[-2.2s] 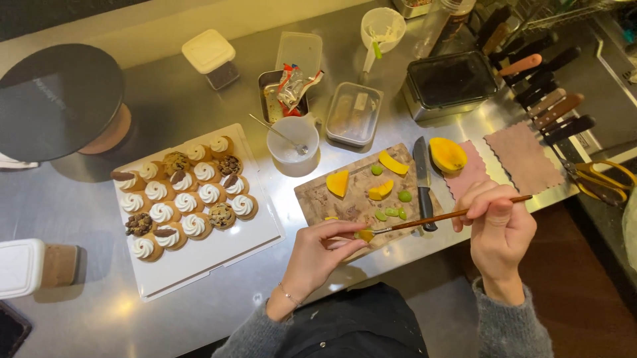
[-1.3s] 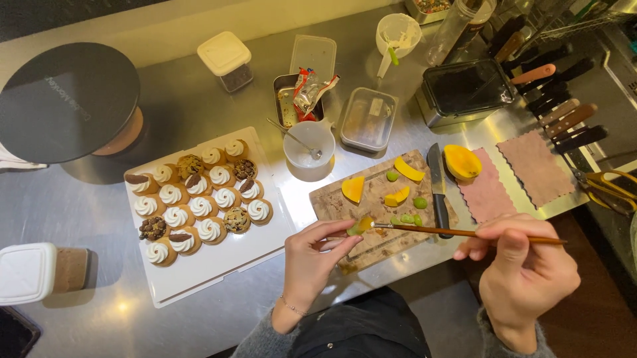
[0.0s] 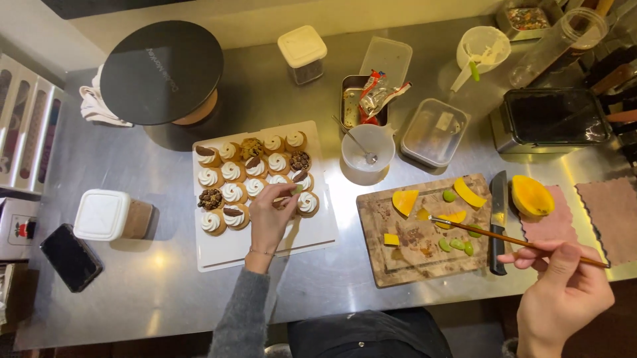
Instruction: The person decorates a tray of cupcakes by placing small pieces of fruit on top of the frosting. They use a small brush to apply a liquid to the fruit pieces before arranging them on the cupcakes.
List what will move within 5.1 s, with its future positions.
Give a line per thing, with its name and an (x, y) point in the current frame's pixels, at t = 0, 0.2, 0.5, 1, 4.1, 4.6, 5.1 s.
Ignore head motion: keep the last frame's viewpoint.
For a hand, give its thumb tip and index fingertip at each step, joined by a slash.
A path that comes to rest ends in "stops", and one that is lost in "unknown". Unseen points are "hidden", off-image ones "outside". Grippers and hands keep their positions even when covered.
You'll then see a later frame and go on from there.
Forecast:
fan brush with wooden handle: (513, 240) (507, 241) (510, 247) (528, 262) outside hidden hidden
green grape half: (298, 189) (300, 182) (302, 175) (302, 174) hidden hidden hidden
right hand: (570, 236)/(534, 246) (565, 240)/(532, 248) (571, 249)/(533, 256) (598, 271)/(556, 273) outside outside outside

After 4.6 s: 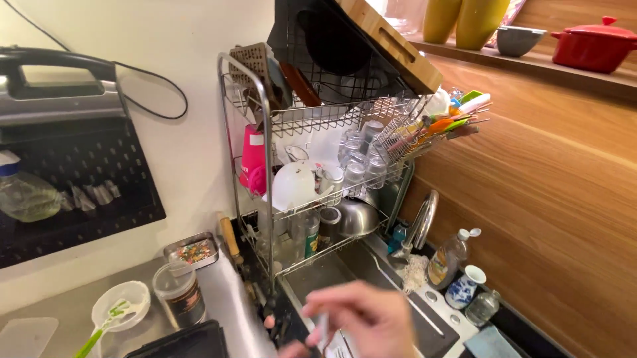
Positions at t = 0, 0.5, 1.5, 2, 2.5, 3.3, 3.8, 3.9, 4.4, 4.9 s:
fan brush with wooden handle: (323, 328) outside hidden hidden outside outside outside outside outside outside
right hand: (321, 309)/(309, 299) outside unknown

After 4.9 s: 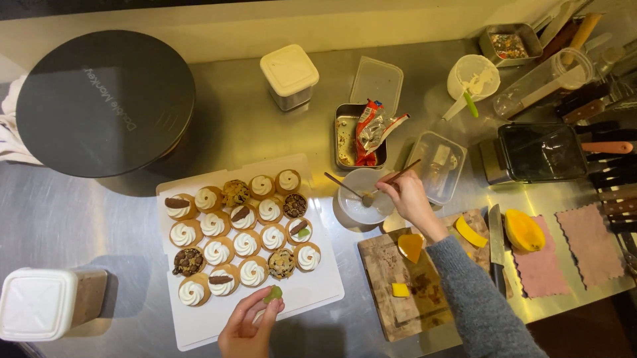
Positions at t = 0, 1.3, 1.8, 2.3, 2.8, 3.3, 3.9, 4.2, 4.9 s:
fan brush with wooden handle: (392, 180) (381, 187) (456, 223) outside outside outside outside outside outside
green grape half: (274, 294) (272, 294) (300, 317) outside outside outside outside outside (222, 306)
left hand: (280, 300)/(271, 290) (275, 303)/(268, 292) (301, 335)/(294, 314) outside outside outside outside outside (224, 319)/(217, 310)
right hand: (377, 183)/(377, 187) (364, 198)/(370, 201) (430, 225)/(412, 231) outside outside outside outside outside (345, 354)/(343, 341)

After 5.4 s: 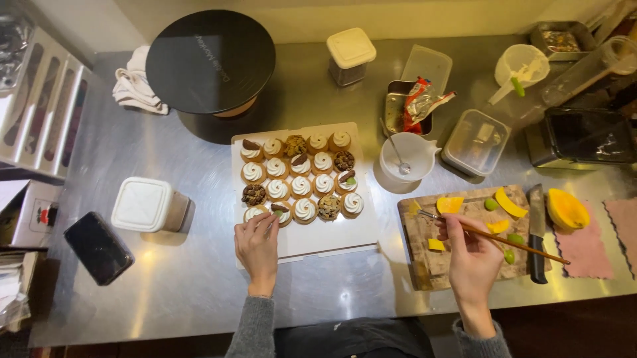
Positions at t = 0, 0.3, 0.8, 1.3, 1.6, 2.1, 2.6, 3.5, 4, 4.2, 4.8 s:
fan brush with wooden handle: (490, 237) (503, 208) (430, 150) (438, 153) (428, 147) (415, 148) (410, 149) outside outside (622, 231) (498, 197)
green grape half: (500, 253) (500, 253) (500, 253) (500, 253) (500, 253) (500, 253) (500, 253) (500, 253) (527, 255) (534, 256) (418, 242)
long metal spoon: (393, 145) (393, 145) (399, 144) (391, 148) (383, 143) stops
left hand: (277, 219)/(274, 216) (306, 202)/(298, 187) (396, 125)/(400, 133) (375, 147)/(383, 144) (370, 135)/(377, 134) (372, 131)/(378, 127) (384, 139)/(352, 134) (497, 250)/(501, 243) (520, 262)/(520, 249) (538, 265)/(534, 244) (421, 255)/(415, 235)
right hand: (450, 219)/(447, 215) (493, 193)/(475, 187) (426, 151)/(425, 150) (433, 153)/(429, 150) (417, 152)/(416, 155) (408, 149)/(407, 152) (404, 151)/(406, 157) outside outside/(623, 253) (595, 232)/(583, 235) (475, 207)/(464, 216)

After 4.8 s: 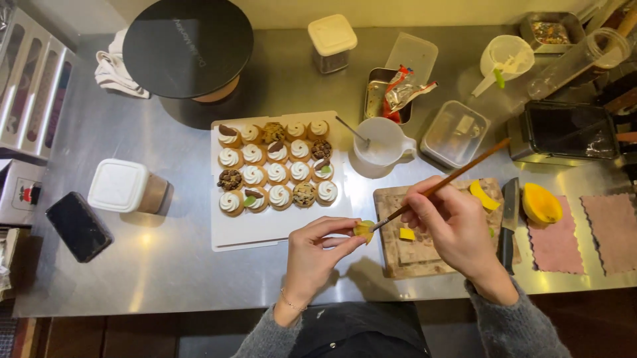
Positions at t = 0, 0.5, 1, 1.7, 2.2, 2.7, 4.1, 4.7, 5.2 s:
fan brush with wooden handle: (436, 187) (360, 205) (326, 184) (383, 184) (404, 203) (413, 137) (529, 184) outside outside
green grape half: (362, 229) (282, 224) (267, 216) (273, 149) (278, 153) stops
left hand: (364, 242)/(360, 222) (284, 235)/(277, 215) (268, 229)/(261, 211) (275, 154)/(277, 149) (274, 161)/(275, 159) (278, 155)/(268, 137) (398, 262)/(399, 252) (460, 250)/(462, 237) (484, 244)/(478, 239)
right hand: (413, 196)/(406, 204) (324, 206)/(316, 212) (301, 189)/(299, 197) (363, 180)/(357, 181) (389, 194)/(383, 197) (401, 134)/(399, 141) (522, 172)/(509, 171) outside/(633, 308) outside/(624, 288)

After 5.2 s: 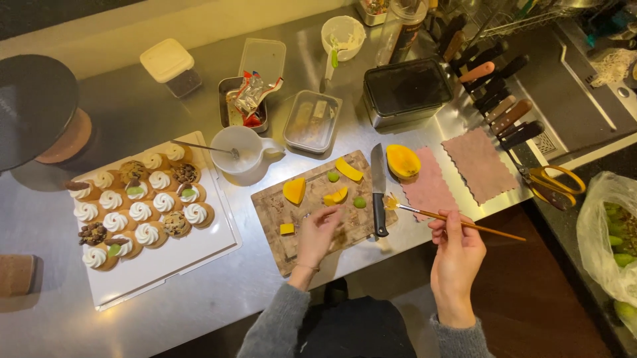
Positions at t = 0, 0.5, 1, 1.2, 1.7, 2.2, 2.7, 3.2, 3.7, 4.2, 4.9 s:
fan brush with wooden handle: (456, 221) (319, 205) (114, 220) (88, 222) (67, 239) (91, 203) (69, 217) (148, 188) (191, 185) (222, 185) (469, 247)
green grape half: hidden (231, 260) (106, 283) (100, 279) (86, 272) (74, 271) (84, 255) (49, 201) (84, 184) (86, 187) (66, 191)
left hand: (342, 212)/(343, 208) (218, 265)/(229, 254) (97, 298)/(93, 280) (86, 294)/(84, 278) (71, 289)/(65, 275) (60, 289)/(44, 276) (65, 272)/(58, 260) (44, 207)/(39, 206) (80, 188)/(77, 188) (80, 193)/(78, 192) (320, 211)/(315, 205)
right hand: (453, 213)/(441, 214) (313, 201)/(307, 202) (100, 235)/(106, 243) (68, 243)/(83, 247) (43, 259)/(53, 255) (70, 224)/(88, 228) (45, 229)/(57, 230) (130, 193)/(132, 194) (176, 184)/(178, 187) (207, 182)/(207, 183) (468, 236)/(452, 233)

